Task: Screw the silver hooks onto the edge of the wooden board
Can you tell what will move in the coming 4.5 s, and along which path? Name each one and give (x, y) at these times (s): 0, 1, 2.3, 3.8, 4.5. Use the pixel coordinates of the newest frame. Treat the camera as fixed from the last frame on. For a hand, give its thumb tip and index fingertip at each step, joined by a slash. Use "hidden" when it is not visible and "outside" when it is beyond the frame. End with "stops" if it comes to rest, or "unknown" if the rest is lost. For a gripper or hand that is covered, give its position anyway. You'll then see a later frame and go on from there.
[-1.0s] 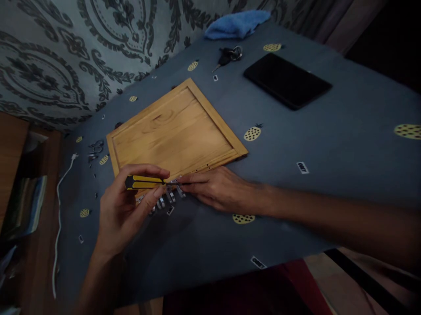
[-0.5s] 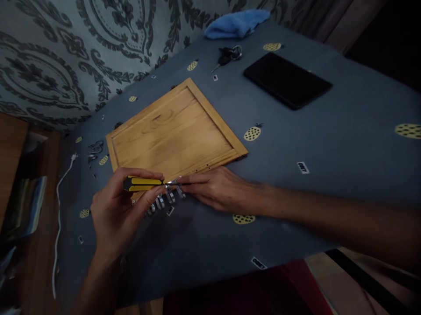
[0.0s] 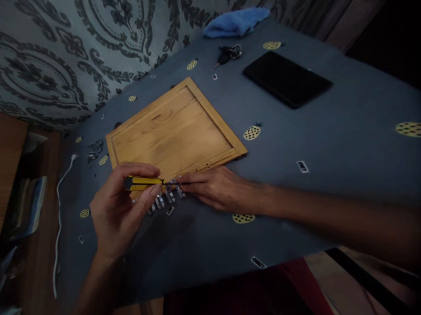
left hand: (157, 180)/(156, 174) (157, 180)/(154, 170) (149, 186)/(142, 158) unknown

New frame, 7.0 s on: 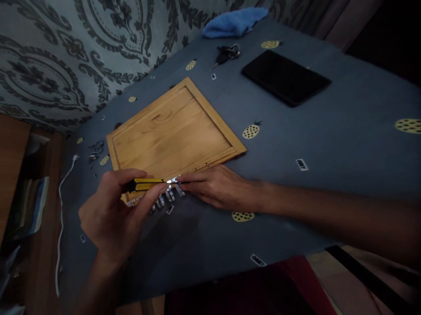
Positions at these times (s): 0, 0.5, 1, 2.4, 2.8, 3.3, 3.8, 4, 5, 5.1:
left hand: (159, 180)/(147, 172) (146, 188)/(146, 173) (145, 183)/(147, 168) unknown

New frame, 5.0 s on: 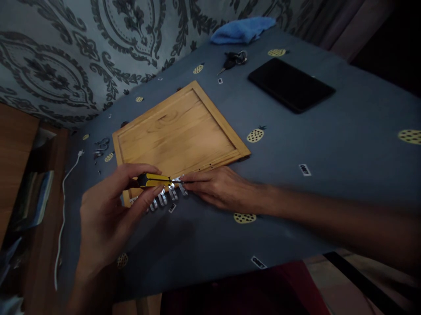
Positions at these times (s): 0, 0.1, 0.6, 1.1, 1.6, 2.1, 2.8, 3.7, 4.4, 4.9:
yellow and black screwdriver: (158, 180) (158, 180) (154, 179) (154, 178) (157, 178) (162, 179) (161, 179) (150, 174) (158, 179) (156, 179)
left hand: (157, 186)/(159, 172) (157, 185)/(160, 171) (152, 184)/(156, 165) (152, 181)/(153, 165) (155, 183)/(157, 166) (160, 182)/(165, 166) (155, 185)/(165, 167) (147, 178)/(147, 158) (154, 183)/(158, 165) (154, 184)/(155, 166)

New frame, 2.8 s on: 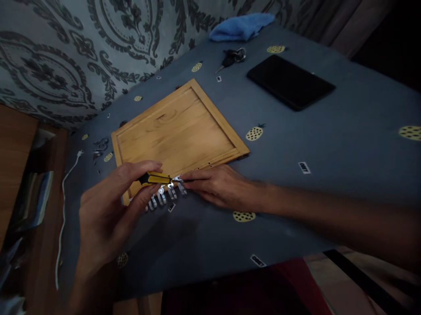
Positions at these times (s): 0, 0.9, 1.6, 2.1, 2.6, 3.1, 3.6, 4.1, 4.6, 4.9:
yellow and black screwdriver: (159, 179) (148, 174) (157, 178) (154, 178) (155, 177) (156, 177) (157, 177) (134, 177) (133, 180) (137, 179)
left hand: (154, 185)/(163, 166) (145, 178)/(144, 158) (153, 182)/(156, 165) (153, 184)/(153, 165) unknown
right hand: (195, 189)/(181, 189) (196, 188)/(181, 187) (194, 188)/(181, 188) (194, 189)/(180, 188) (195, 189)/(180, 187) (195, 189)/(179, 188) (195, 189)/(180, 188) (197, 185)/(179, 186) (185, 180)/(167, 182) (177, 176)/(159, 173)

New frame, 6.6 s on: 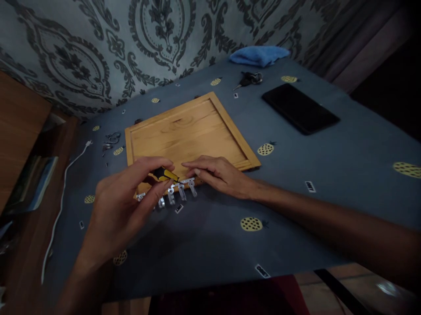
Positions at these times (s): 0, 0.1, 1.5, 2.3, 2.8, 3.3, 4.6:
yellow and black screwdriver: (168, 175) (171, 176) (165, 177) (173, 182) (174, 183) (173, 179) (132, 181)
left hand: (170, 180)/(173, 166) (172, 181)/(176, 167) (168, 182)/(173, 169) (175, 187)/(182, 175) (174, 189)/(182, 176) (172, 184)/(180, 170) (132, 183)/(134, 166)
right hand: (193, 171)/(177, 167) (194, 171)/(178, 167) (191, 177)/(178, 175) (190, 176)/(177, 173) (193, 171)/(179, 170) (193, 171)/(180, 171) (164, 174)/(169, 185)

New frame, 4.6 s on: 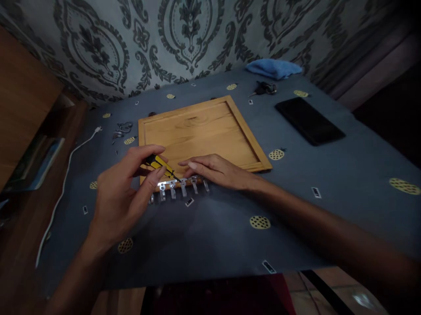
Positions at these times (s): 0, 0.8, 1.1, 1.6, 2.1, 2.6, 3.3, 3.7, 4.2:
yellow and black screwdriver: (162, 165) (170, 166) (173, 165) (170, 166) (171, 167) (175, 168) (172, 167) (172, 164) (173, 164)
left hand: (162, 167)/(165, 151) (169, 168)/(173, 155) (173, 169)/(176, 157) (175, 170)/(175, 160) (180, 171)/(174, 164) (181, 171)/(177, 163) (177, 170)/(172, 160) (174, 169)/(179, 148) (178, 168)/(178, 147)
right hand: (185, 164)/(183, 178) (186, 167)/(183, 181) (184, 179)/(175, 176) (183, 198)/(168, 168) (184, 196)/(173, 172) (184, 196)/(171, 169) (184, 197)/(173, 172) (183, 196)/(171, 171) (184, 197)/(177, 182)

